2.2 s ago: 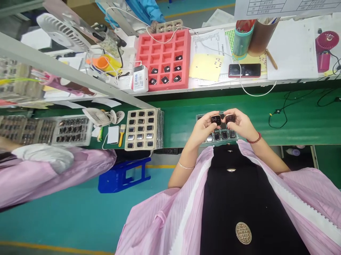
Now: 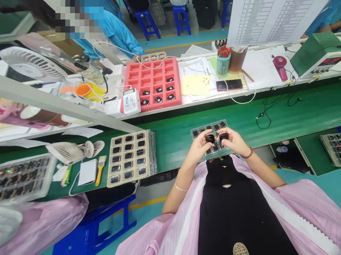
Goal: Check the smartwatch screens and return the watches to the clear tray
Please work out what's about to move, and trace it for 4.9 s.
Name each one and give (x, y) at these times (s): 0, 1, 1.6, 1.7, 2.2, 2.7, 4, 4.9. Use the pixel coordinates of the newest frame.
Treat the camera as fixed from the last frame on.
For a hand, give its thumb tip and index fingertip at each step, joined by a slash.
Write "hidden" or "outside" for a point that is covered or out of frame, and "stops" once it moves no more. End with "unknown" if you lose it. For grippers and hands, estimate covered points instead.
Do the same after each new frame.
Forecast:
square smartwatch with black screen: (210, 138) (172, 144) (225, 243) outside (189, 152) hidden (170, 167) (203, 143)
square smartwatch with black screen: (224, 137) (219, 136) (224, 134) (224, 134) (289, 240) (233, 159) (254, 141) (217, 139)
left hand: (214, 144)/(213, 131) (166, 148)/(179, 136) outside/(249, 245) unknown
right hand: (221, 143)/(218, 134) (221, 130)/(213, 130) (228, 131)/(221, 128) (228, 131)/(221, 128) unknown

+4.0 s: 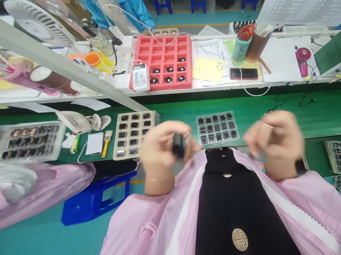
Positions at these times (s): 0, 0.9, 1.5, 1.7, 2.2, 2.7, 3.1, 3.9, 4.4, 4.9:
square smartwatch with black screen: (179, 145) (211, 129) (214, 126) (216, 128) (219, 126) (219, 127) (215, 129) (218, 126) stops
square smartwatch with black screen: (268, 132) (226, 127) (230, 127) (228, 128) (230, 124) (230, 125) (228, 128) (225, 124) stops
left hand: (192, 147)/(192, 125) (215, 134)/(215, 125) (213, 128)/(214, 118) (216, 130)/(216, 122) (220, 128)/(220, 121) (220, 128)/(220, 123) (219, 132)/(217, 125) (222, 126)/(220, 123) (202, 139)/(203, 137) (206, 140)/(207, 138)
right hand: (249, 122)/(246, 115) (226, 132)/(220, 122) (231, 130)/(225, 122) (230, 132)/(224, 124) (232, 128)/(226, 120) (232, 128)/(225, 120) (226, 131)/(222, 123) (227, 127)/(225, 124) (227, 126)/(226, 123) (214, 139)/(212, 138)

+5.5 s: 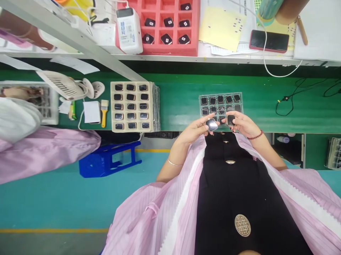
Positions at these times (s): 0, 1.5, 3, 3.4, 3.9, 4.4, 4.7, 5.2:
square smartwatch with rose-gold case: (212, 124) (207, 112) (211, 117) (209, 114) (208, 114) (209, 119) (211, 118) (212, 121)
square smartwatch with rose-gold case: (231, 120) (227, 112) (229, 116) (230, 114) (228, 114) (228, 119) (230, 117) (230, 121)
left hand: (212, 127)/(215, 114) (209, 110)/(211, 106) (216, 115)/(216, 112) (214, 116)/(214, 106) (215, 120)/(214, 108) (211, 115)/(214, 112) (215, 123)/(216, 110) (216, 121)/(218, 116)
right hand: (231, 121)/(227, 115) (225, 113)/(220, 106) (226, 113)/(222, 111) (227, 115)/(223, 106) (226, 121)/(220, 107) (226, 117)/(220, 114) (225, 122)/(223, 111) (227, 120)/(222, 115)

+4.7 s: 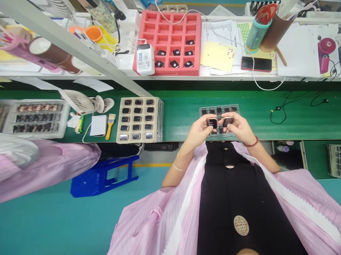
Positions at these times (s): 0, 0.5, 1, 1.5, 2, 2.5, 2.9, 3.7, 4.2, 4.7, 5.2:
square smartwatch with rose-gold case: (228, 122) (229, 125) (229, 126) (228, 125) (229, 126) (230, 128) (232, 126) (234, 128) (235, 127) (234, 126) (232, 124)
left hand: (215, 127)/(216, 117) (216, 125)/(218, 121) (216, 126)/(218, 122) (217, 130)/(217, 121) (216, 130)/(216, 121) (219, 132)/(218, 119) (218, 135)/(220, 117) (221, 131)/(220, 117) (224, 129)/(222, 119) (220, 121)/(219, 123) (216, 123)/(218, 117)
right hand: (224, 126)/(222, 116) (226, 124)/(222, 120) (226, 125)/(222, 122) (226, 128)/(222, 119) (227, 129)/(222, 120) (228, 133)/(223, 121) (230, 132)/(226, 118) (232, 131)/(227, 122) (233, 129)/(229, 120) (233, 123)/(226, 121) (228, 125)/(225, 118)

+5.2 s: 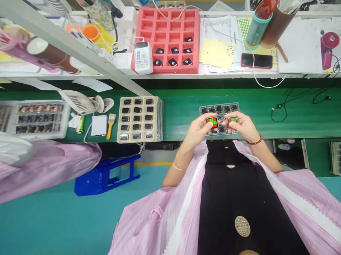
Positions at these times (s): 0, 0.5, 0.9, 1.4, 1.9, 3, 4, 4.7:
square smartwatch with rose-gold case: (213, 123) (212, 124) (211, 125) (212, 125) (212, 123) (212, 123) (207, 115) (214, 122)
square smartwatch with rose-gold case: (232, 123) (231, 124) (231, 125) (234, 127) (233, 123) (231, 124) (235, 115) (231, 122)
left hand: (215, 122)/(217, 116) (219, 128)/(217, 118) (217, 125)/(216, 121) (219, 126)/(217, 122) (218, 128)/(217, 119) (217, 128)/(217, 117) (199, 109)/(216, 115) (218, 127)/(219, 115)
right hand: (227, 124)/(225, 117) (227, 129)/(225, 117) (226, 129)/(224, 121) (230, 124)/(227, 125) (228, 128)/(227, 120) (229, 126)/(225, 118) (241, 109)/(222, 116) (225, 128)/(225, 119)

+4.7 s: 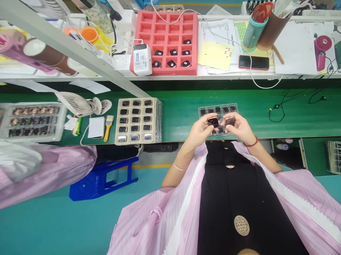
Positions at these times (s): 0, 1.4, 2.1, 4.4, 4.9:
square smartwatch with rose-gold case: (213, 122) (211, 122) (233, 189) (208, 125) (219, 121)
square smartwatch with rose-gold case: (230, 122) (227, 121) (229, 116) (265, 121) (237, 119)
left hand: (217, 126)/(218, 115) (213, 127)/(215, 115) (199, 212)/(253, 195) (210, 137)/(211, 114) (226, 125)/(224, 117)
right hand: (224, 127)/(224, 118) (223, 126)/(221, 117) (234, 111)/(224, 107) (260, 136)/(255, 109) (234, 122)/(229, 113)

